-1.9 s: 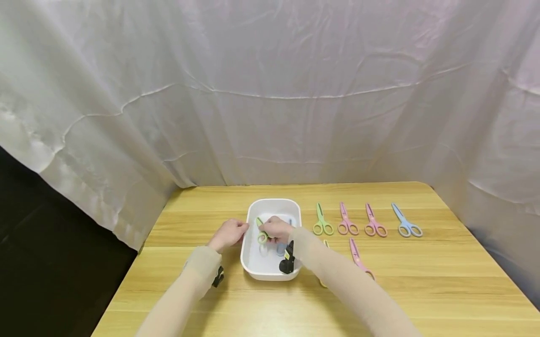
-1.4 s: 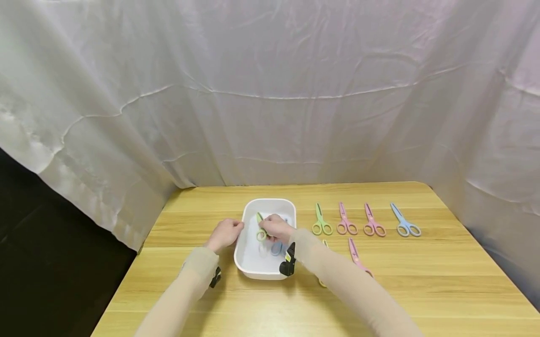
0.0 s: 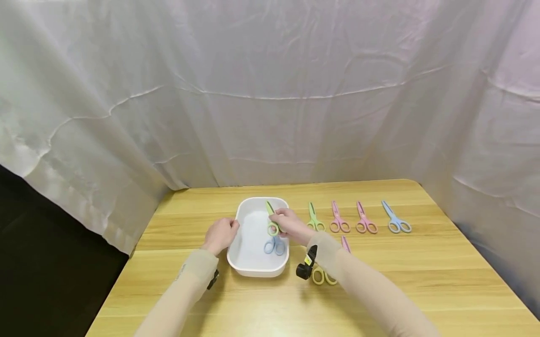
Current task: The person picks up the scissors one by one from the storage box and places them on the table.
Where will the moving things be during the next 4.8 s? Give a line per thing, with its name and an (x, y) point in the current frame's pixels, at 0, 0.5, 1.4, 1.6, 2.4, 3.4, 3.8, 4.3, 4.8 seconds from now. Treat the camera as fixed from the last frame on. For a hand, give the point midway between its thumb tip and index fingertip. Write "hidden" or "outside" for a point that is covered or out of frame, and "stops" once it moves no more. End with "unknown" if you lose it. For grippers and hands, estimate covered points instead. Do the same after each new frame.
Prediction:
large green scissors: (274, 219) (284, 218) (304, 221) (309, 223) (333, 229) (360, 237) (370, 244) (381, 252) (385, 256)
left hand: (239, 227) (238, 221) (251, 211) (261, 213) (296, 224) (328, 245) (338, 254) (346, 267) (340, 276)
right hand: (272, 217) (281, 217) (302, 221) (307, 223) (331, 228) (360, 236) (368, 243) (378, 251) (382, 255)

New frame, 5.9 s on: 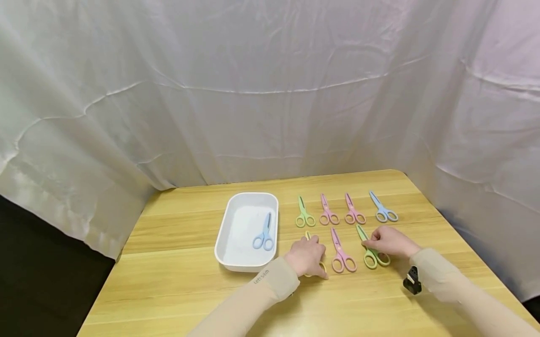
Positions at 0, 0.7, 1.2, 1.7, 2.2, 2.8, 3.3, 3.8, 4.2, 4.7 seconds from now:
left hand: (325, 272) (324, 270) (323, 270) (324, 268) (320, 252) (287, 224) (251, 214) (236, 211) (230, 214) (226, 219)
right hand: (371, 246) (368, 245) (368, 245) (367, 243) (357, 231) (325, 221) (298, 221) (277, 223) (266, 227) (255, 225)

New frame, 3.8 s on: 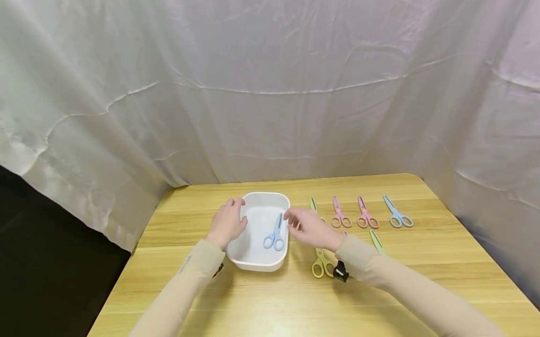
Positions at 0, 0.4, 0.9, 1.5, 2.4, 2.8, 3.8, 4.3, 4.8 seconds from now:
left hand: (247, 210) (242, 213) (237, 218) (238, 218) (248, 227) (239, 220) stops
right hand: (288, 224) (277, 228) (266, 225) (265, 225) (266, 223) (265, 221) (274, 225) stops

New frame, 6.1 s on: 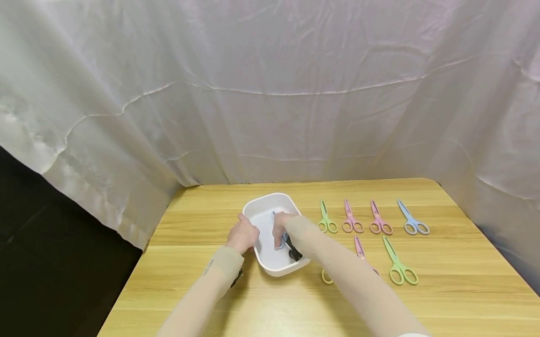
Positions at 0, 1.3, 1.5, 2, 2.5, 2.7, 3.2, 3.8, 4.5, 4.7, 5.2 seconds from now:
large light blue scissors: (281, 232) (281, 232) (281, 233) (280, 232) (279, 231) (278, 230) (277, 227) (278, 220) (286, 216) (291, 214) (298, 214)
right hand: (279, 236) (279, 230) (280, 230) (281, 229) (280, 229) (279, 229) (276, 227) (278, 222) (284, 217) (288, 215) (296, 214)

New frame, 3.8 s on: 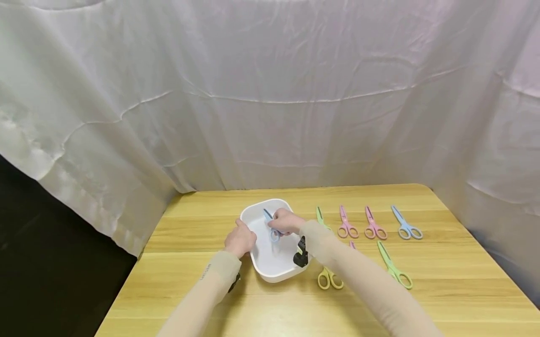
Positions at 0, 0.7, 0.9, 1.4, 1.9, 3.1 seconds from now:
large light blue scissors: (274, 225) (282, 221) (287, 219) (294, 218) (303, 222) (341, 227)
right hand: (274, 227) (280, 222) (283, 220) (292, 219) (299, 222) (337, 224)

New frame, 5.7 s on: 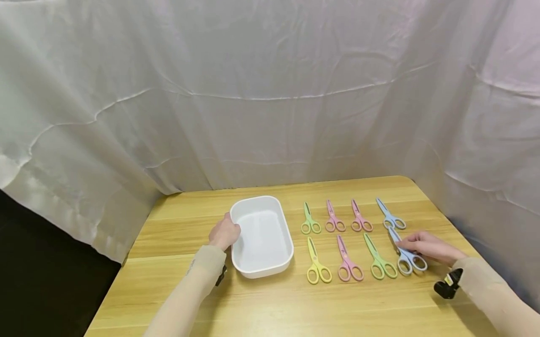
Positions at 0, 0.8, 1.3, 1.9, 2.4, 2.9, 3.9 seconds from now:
large light blue scissors: (405, 254) (413, 257) (415, 259) (415, 259) (415, 259) (415, 258) hidden
right hand: (402, 249) (413, 253) (415, 254) (410, 248) stops

